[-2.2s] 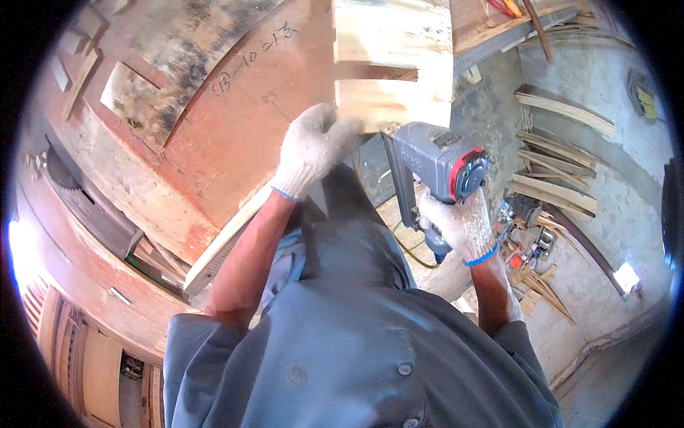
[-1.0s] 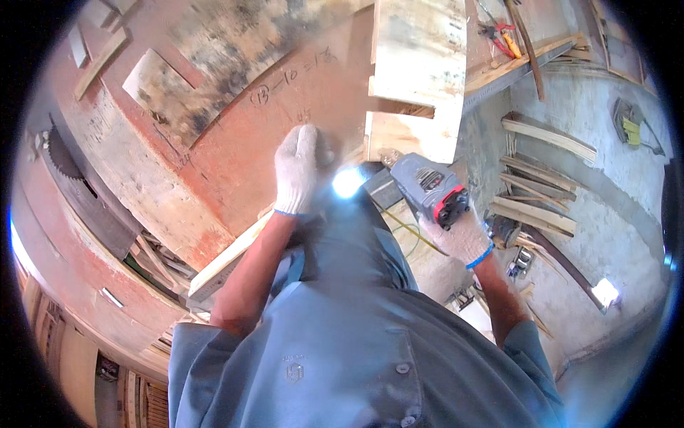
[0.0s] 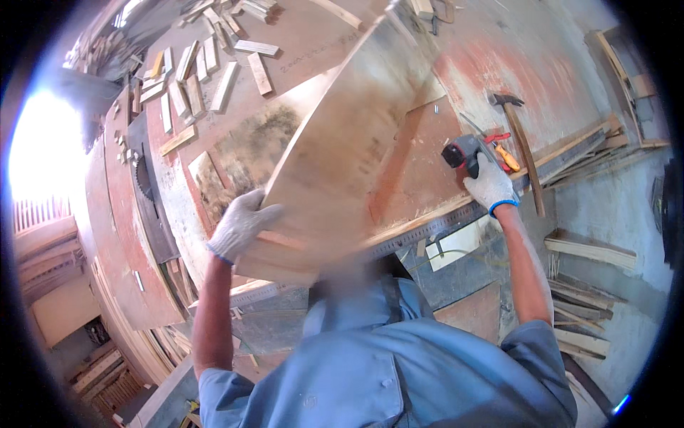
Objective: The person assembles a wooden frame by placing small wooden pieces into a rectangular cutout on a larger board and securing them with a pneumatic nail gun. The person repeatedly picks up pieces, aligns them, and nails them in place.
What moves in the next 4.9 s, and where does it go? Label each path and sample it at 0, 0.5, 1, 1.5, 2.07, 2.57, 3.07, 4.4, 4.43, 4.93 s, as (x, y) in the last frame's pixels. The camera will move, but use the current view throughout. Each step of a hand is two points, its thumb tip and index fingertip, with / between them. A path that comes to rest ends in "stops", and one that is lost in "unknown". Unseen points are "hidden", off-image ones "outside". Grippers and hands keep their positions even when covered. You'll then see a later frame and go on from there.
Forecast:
grey and red pneumatic nail gun: (470, 156) (449, 159) stops
slotted plywood panel with wooden frame: (344, 150) (290, 152) (303, 141) (315, 116) (311, 126) (307, 125) (311, 123) (256, 121) (252, 114) (307, 164)
slotted plywood sheet with dark stains: (276, 128) (276, 128) (276, 128) hidden hidden hidden hidden (265, 121) (263, 116) (293, 129)
left hand: (279, 209)/(276, 205) (199, 192)/(197, 185) (208, 232)/(199, 232) (180, 193)/(174, 194) (187, 190)/(189, 194) (185, 184)/(189, 186) (182, 160)/(186, 167) (122, 229)/(136, 214) (113, 233)/(126, 217) (181, 225)/(182, 224)
right hand: (468, 176)/(479, 164) (429, 123)/(435, 113) (408, 70)/(419, 69) (434, 82)/(441, 85) (428, 75)/(439, 84) (437, 65)/(445, 79) (437, 68)/(447, 80) (450, 36)/(432, 42) (452, 31)/(433, 36) (422, 93)/(424, 93)

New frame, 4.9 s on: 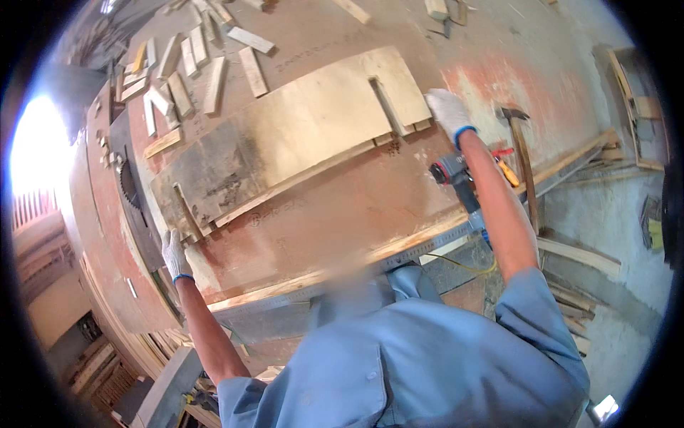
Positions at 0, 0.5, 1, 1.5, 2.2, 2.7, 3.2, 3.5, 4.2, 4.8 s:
slotted plywood sheet with dark stains: (289, 132) (289, 138) (289, 136) (285, 139) (286, 141) (284, 142) (295, 136) (287, 145) (290, 147) (281, 148)
left hand: (171, 231)/(172, 229) (170, 237)/(174, 240) (187, 243)/(169, 232) (185, 243)/(170, 231) (192, 241)/(176, 230) (196, 242)/(176, 230) (199, 228)/(174, 224) (196, 235)/(175, 235) (195, 233)/(175, 234) (203, 231)/(177, 232)
right hand: (427, 99)/(429, 98) (419, 114)/(418, 106) (425, 117)/(424, 99) (420, 120)/(425, 105) (425, 113)/(435, 98) (432, 108)/(440, 92) (443, 118)/(448, 103) (408, 121)/(430, 107) stops

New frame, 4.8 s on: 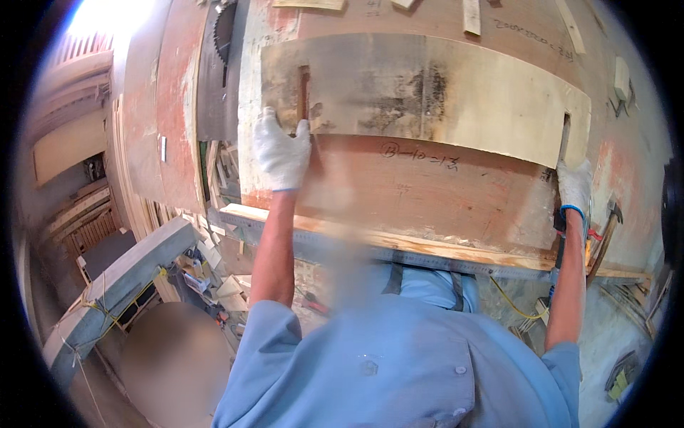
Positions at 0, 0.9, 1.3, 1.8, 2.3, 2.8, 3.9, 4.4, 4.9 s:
grey and red pneumatic nail gun: (562, 230) (562, 230) (562, 230) (562, 230) (562, 230) (562, 230) (563, 227) (603, 210) (603, 183)
slotted plywood sheet with dark stains: (444, 91) (459, 97) (469, 98) (488, 96) (473, 89) (488, 101) (465, 97) (472, 107) (480, 104)
left hand: (303, 122)/(268, 109) (483, 79)/(483, 50) (518, 68)/(509, 58) (514, 63)/(503, 52) (509, 57)/(496, 45) (509, 56)/(496, 45) (511, 60)/(500, 45) (514, 65)/(504, 55) (514, 66)/(506, 56)
right hand: (561, 158)/(575, 156) (557, 156)/(573, 160) (549, 159)/(573, 162) (552, 157)/(573, 160) (538, 165)/(533, 161) (540, 157)/(533, 160) (547, 239)/(568, 233) (591, 225)/(590, 222) (594, 200)/(590, 201)

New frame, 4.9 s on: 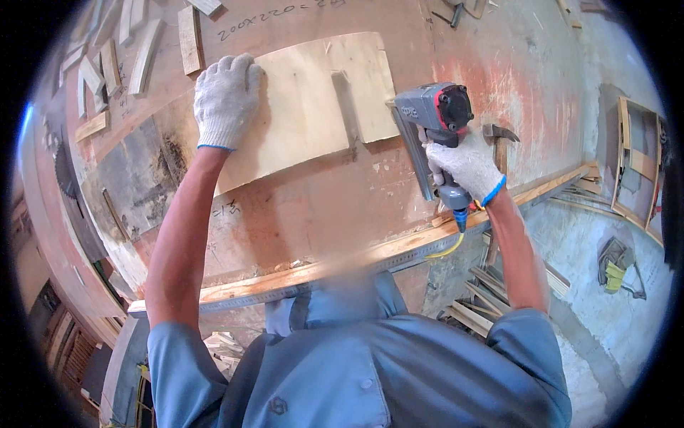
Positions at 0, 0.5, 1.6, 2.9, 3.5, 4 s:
grey and red pneumatic nail gun: (436, 123) (435, 84) (404, 52) (417, 145) (357, 49) (383, 117)
slotted plywood sheet with dark stains: (235, 134) (231, 128) (228, 135) (228, 137) (220, 137) (222, 135)
right hand: (429, 152)/(430, 152) (428, 112)/(427, 117) (399, 79)/(405, 86) (418, 173)/(422, 171) (357, 82)/(368, 93) (384, 152)/(385, 147)

